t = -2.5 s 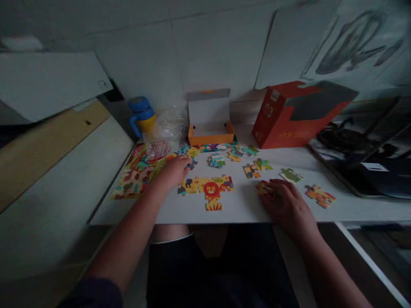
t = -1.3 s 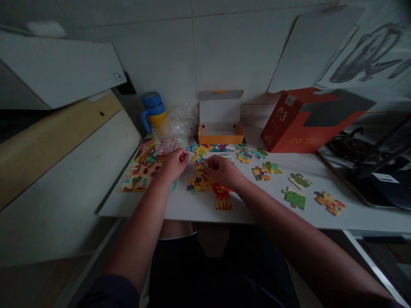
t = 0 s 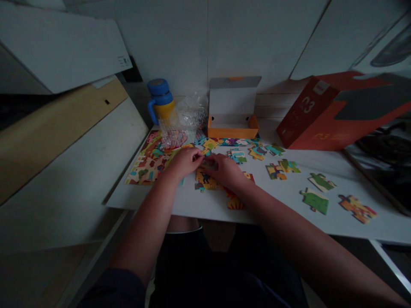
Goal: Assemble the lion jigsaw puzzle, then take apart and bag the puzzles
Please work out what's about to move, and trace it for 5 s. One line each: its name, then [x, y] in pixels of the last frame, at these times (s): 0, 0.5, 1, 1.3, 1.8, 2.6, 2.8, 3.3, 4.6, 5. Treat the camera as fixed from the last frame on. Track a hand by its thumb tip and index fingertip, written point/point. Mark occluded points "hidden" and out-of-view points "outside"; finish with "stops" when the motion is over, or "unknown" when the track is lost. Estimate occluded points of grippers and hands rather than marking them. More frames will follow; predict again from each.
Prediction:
yellow puzzle piece with a person's head: [205, 161] [203, 164] [205, 166] hidden hidden hidden hidden hidden [205, 170] [205, 170]
teal and white puzzle piece: [238, 155] [238, 155] [238, 155] [238, 155] [236, 155] [247, 148] [255, 143] [245, 150] [230, 142] [228, 143]
left hand: [202, 158]/[203, 160] [204, 162]/[203, 163] [210, 165]/[211, 164] [209, 162]/[211, 162] [212, 156]/[204, 152] [212, 159]/[204, 154] [212, 159]/[205, 153] [207, 152]/[204, 147] unknown
right hand: [205, 170]/[206, 162] [220, 156]/[219, 156] [228, 184]/[229, 179] [235, 166]/[238, 157] [233, 161]/[236, 152] [240, 151]/[251, 144] [246, 145]/[259, 142] [236, 156]/[243, 149] [228, 148]/[233, 140] [241, 147]/[247, 140]

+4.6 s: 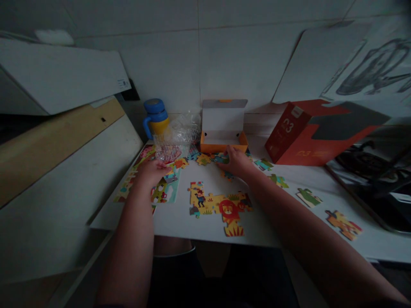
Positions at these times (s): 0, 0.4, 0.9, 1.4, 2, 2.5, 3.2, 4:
green and teal puzzle piece: hidden [238, 158] [241, 156] [261, 148] [258, 153] [263, 163] [271, 169] [271, 169]
right hand: [220, 164]/[225, 156] [232, 163]/[238, 156] [236, 161]/[240, 154] [255, 149]/[262, 148] [253, 155]/[254, 152] [266, 166]/[262, 161] [265, 248]/[259, 247] [235, 284]/[233, 286]

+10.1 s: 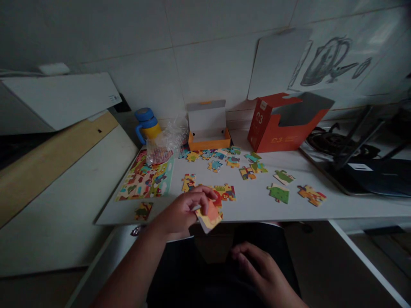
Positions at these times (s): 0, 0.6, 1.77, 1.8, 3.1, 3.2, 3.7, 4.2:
orange and yellow lion puzzle piece: [209, 216] [242, 215] [230, 205] stops
left hand: [204, 211]/[202, 214] [214, 214]/[219, 208] [218, 219]/[221, 217] [218, 219]/[222, 217] [223, 219]/[227, 214] [224, 221]/[229, 213] [225, 225]/[229, 213] [224, 226]/[228, 214]
right hand: [239, 256]/[233, 258] [243, 216]/[242, 212] [233, 202]/[234, 200] [233, 202]/[234, 201] [242, 205]/[241, 204] [254, 204]/[253, 203] [311, 202]/[323, 196] unknown

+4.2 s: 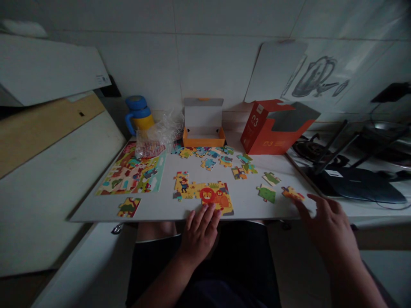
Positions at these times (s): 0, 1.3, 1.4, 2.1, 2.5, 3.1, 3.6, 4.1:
yellow puzzle piece with green tree: [129, 207] [129, 207] [129, 207] [129, 207] [130, 208] [135, 206] [203, 206] [219, 169]
left hand: [214, 224]/[220, 212] [215, 226]/[220, 215] [215, 226]/[220, 215] [214, 234]/[220, 219] [141, 211]/[130, 204] [137, 200]/[126, 204] [201, 205]/[195, 204] [226, 216]/[226, 200]

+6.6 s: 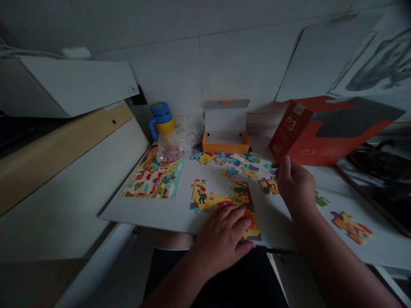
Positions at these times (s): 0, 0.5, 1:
right hand: [283, 159]/[272, 169] [292, 158]/[275, 170] [289, 158]/[274, 171]

